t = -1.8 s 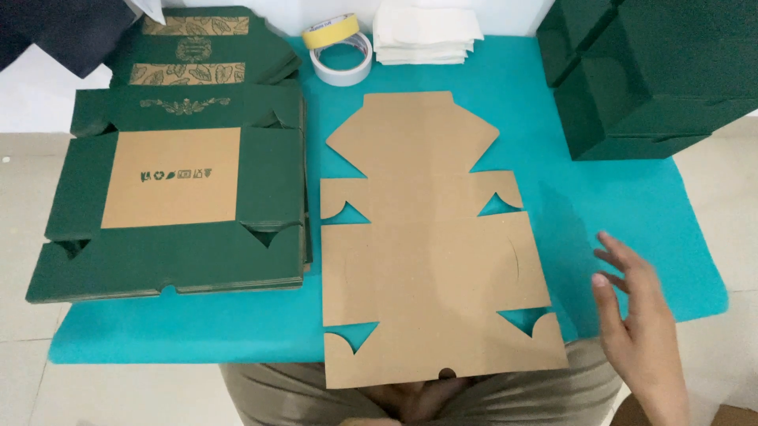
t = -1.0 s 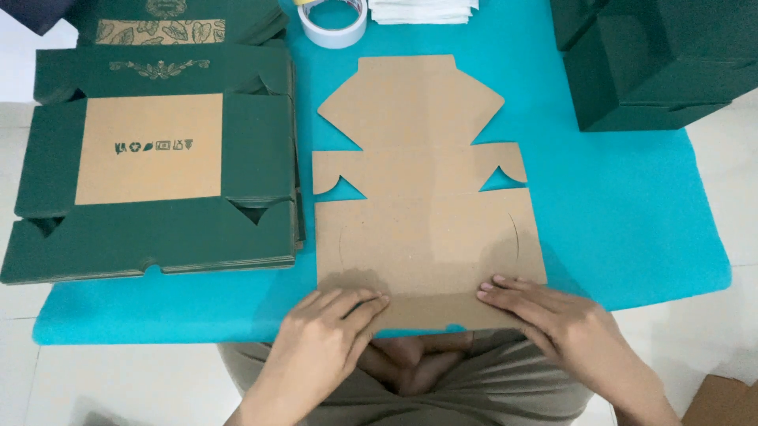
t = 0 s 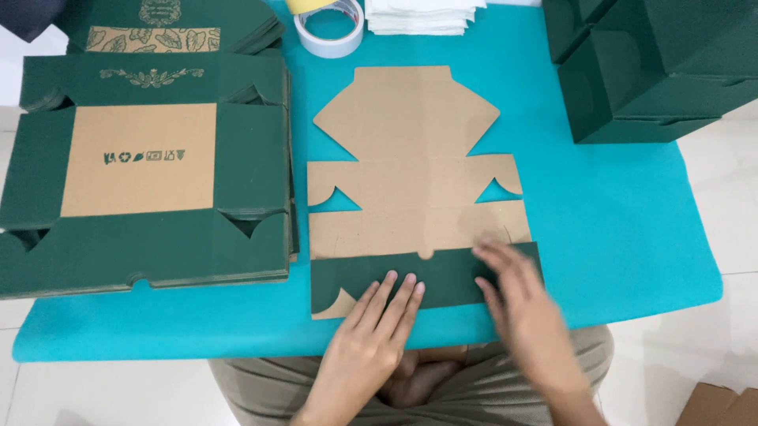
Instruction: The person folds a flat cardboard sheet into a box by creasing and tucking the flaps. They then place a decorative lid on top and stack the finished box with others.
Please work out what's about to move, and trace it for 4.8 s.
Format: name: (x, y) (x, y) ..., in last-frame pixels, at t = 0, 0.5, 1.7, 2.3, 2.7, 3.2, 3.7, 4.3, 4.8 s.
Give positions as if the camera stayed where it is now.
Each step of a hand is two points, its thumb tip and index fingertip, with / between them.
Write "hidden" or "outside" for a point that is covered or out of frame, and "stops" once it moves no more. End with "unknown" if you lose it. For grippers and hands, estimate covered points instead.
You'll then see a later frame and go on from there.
green and brown die-cut cardboard box blank: (415, 204) (416, 204) (431, 222) (429, 187) (428, 189) (424, 191) (426, 188) (430, 202) (427, 205)
left hand: (403, 326)/(421, 289) (407, 341)/(402, 288) (402, 321)/(394, 297) (383, 178)/(375, 173) (381, 179)/(379, 166) (431, 224)/(408, 170) (411, 227)/(388, 187) (454, 189)/(434, 139) (455, 194)/(439, 144)
right hand: (482, 288)/(473, 251) (444, 337)/(455, 282) (528, 314)/(499, 295) (473, 178)/(474, 173) (464, 185)/(467, 166) (437, 207)/(431, 158) (468, 207)/(469, 174) (429, 271)/(460, 230) (516, 229)/(554, 189)

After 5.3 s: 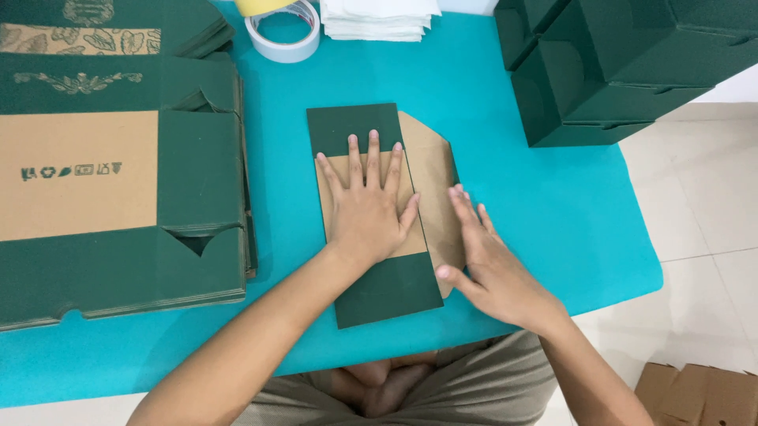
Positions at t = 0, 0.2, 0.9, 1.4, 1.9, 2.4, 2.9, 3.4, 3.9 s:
green and brown die-cut cardboard box blank: (388, 211) (386, 211) (385, 210) (387, 211) (388, 211) (401, 221) (417, 236) (430, 233) (415, 237)
left hand: (417, 199)/(400, 148) (416, 199)/(399, 148) (419, 200)/(398, 148) (420, 199)/(399, 148) (422, 201)/(393, 145) (368, 187)/(344, 120) (310, 247)/(331, 189) (316, 295)/(319, 300) (282, 363)/(294, 325)
right hand: (432, 267)/(450, 192) (417, 261)/(437, 184) (407, 264)/(436, 182) (420, 330)/(455, 234) (455, 237)/(472, 208) (492, 226)/(497, 213) (544, 234)/(552, 223) (564, 231)/(559, 218) (567, 237)/(564, 224)

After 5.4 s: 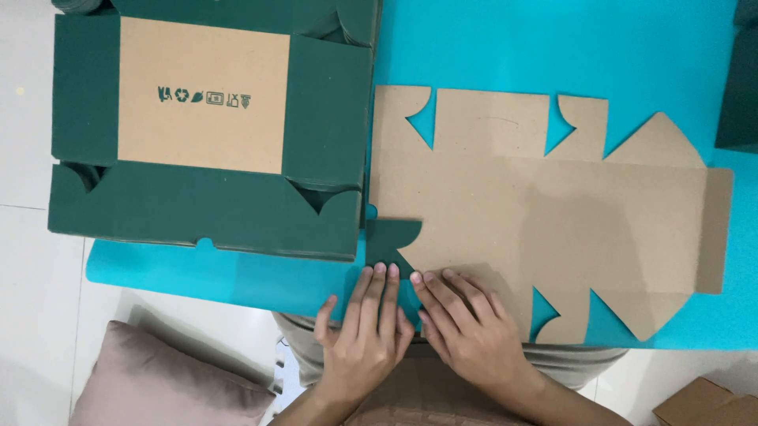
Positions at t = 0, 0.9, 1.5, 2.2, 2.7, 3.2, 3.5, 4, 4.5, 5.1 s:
green and brown die-cut cardboard box blank: (533, 219) (542, 221) (541, 220) (539, 215) (541, 215) (533, 210) (535, 206) (532, 201) (527, 202) (527, 207)
left hand: (397, 307)/(395, 269) (435, 297)/(430, 278) (452, 268)/(430, 258) (460, 328)/(471, 279) (479, 331)/(481, 278) (497, 321)/(511, 276) (526, 331)/(532, 293) (536, 327)/(552, 277) (539, 328)/(551, 279) (568, 341)/(609, 312)
right hand: (419, 316)/(414, 280) (550, 306)/(526, 283) (528, 275)/(571, 238) (498, 312)/(495, 279) (495, 323)/(500, 278) (558, 344)/(566, 286) (594, 297)/(590, 288) (568, 272)/(625, 229) (588, 275)/(643, 228) (668, 330)/(689, 282)

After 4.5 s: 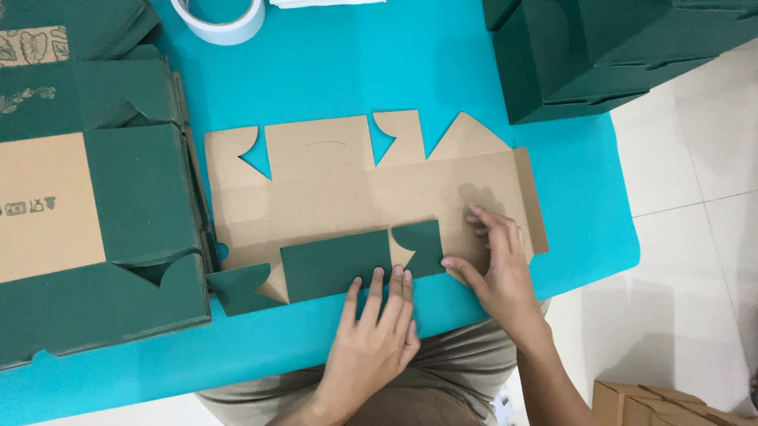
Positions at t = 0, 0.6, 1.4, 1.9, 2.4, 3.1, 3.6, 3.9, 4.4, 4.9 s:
green and brown die-cut cardboard box blank: (373, 213) (377, 218) (373, 218) (373, 219) (376, 218) (431, 234) (403, 242) (397, 249) (385, 245) (380, 244)
left hand: (415, 322)/(411, 275) (447, 325)/(466, 287) (462, 313)/(471, 262) (466, 309)/(469, 260) (469, 312)/(472, 263) (453, 349)/(472, 320) (359, 308)/(372, 317) (336, 296)/(301, 253) (314, 245)/(303, 209) (383, 417)/(390, 384)
right hand: (445, 260)/(472, 207) (522, 286)/(519, 241) (519, 244)/(528, 222) (485, 249)/(538, 209) (532, 230)/(525, 208) (558, 339)/(567, 308) (526, 265)/(506, 242) (435, 255)/(428, 203) (428, 288)/(421, 252) (419, 176)/(409, 124)

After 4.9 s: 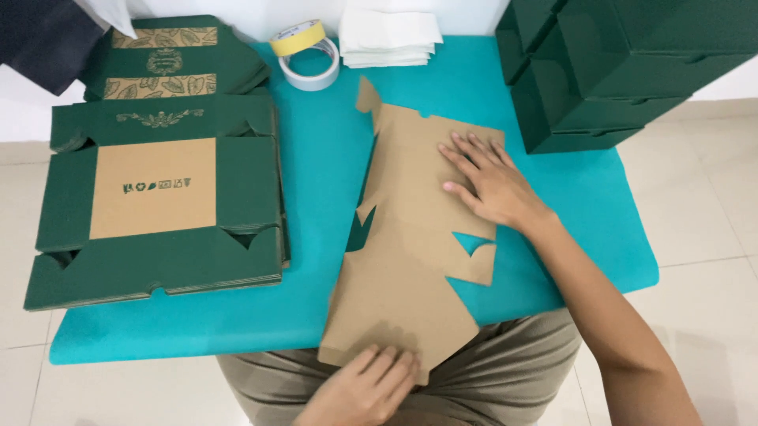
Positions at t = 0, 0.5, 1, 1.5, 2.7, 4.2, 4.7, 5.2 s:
green and brown die-cut cardboard box blank: (415, 237) (403, 246) (362, 202) (361, 200) (352, 198) (359, 198) (387, 207) (376, 197)
left hand: (411, 388)/(418, 363) (356, 370)/(357, 364) (232, 234)/(239, 229) (475, 299)/(463, 246) (477, 268)/(467, 226) (438, 295)/(429, 248) (463, 299)/(446, 244) (440, 290)/(430, 238)
right hand: (448, 186)/(441, 146) (481, 231)/(481, 191) (453, 254)/(456, 221) (479, 285)/(477, 229) (489, 232)/(489, 211) (483, 250)/(478, 217) (508, 248)/(504, 216) (488, 263)/(491, 250)

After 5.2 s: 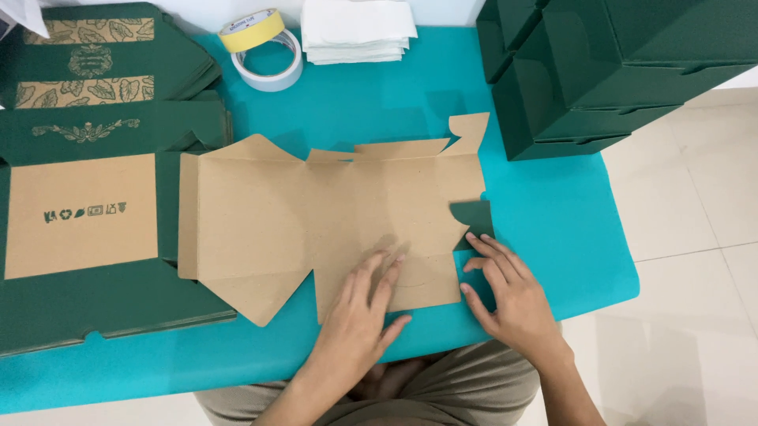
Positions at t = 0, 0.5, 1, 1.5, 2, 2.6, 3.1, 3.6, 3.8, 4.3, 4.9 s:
green and brown die-cut cardboard box blank: (341, 215) (335, 215) (339, 198) (338, 205) (338, 206) (341, 206) (351, 213) stops
left hand: (412, 316)/(401, 261) (402, 277)/(382, 260) (396, 235)/(378, 214) (389, 244)/(380, 208) (397, 282)/(399, 244) (365, 317)/(353, 258) (331, 294)/(343, 272) (336, 251)/(317, 223) (337, 271)/(337, 250) (336, 297)/(340, 262) (259, 287)/(251, 280)
right hand: (462, 287)/(465, 272) (454, 295)/(463, 254) (444, 283)/(462, 244) (434, 277)/(432, 243) (423, 275)/(419, 244) (407, 285)/(399, 248) (424, 281)/(413, 246) (387, 292)/(381, 254) (371, 296)/(361, 259) (369, 297)/(347, 262) (362, 296)/(346, 261)

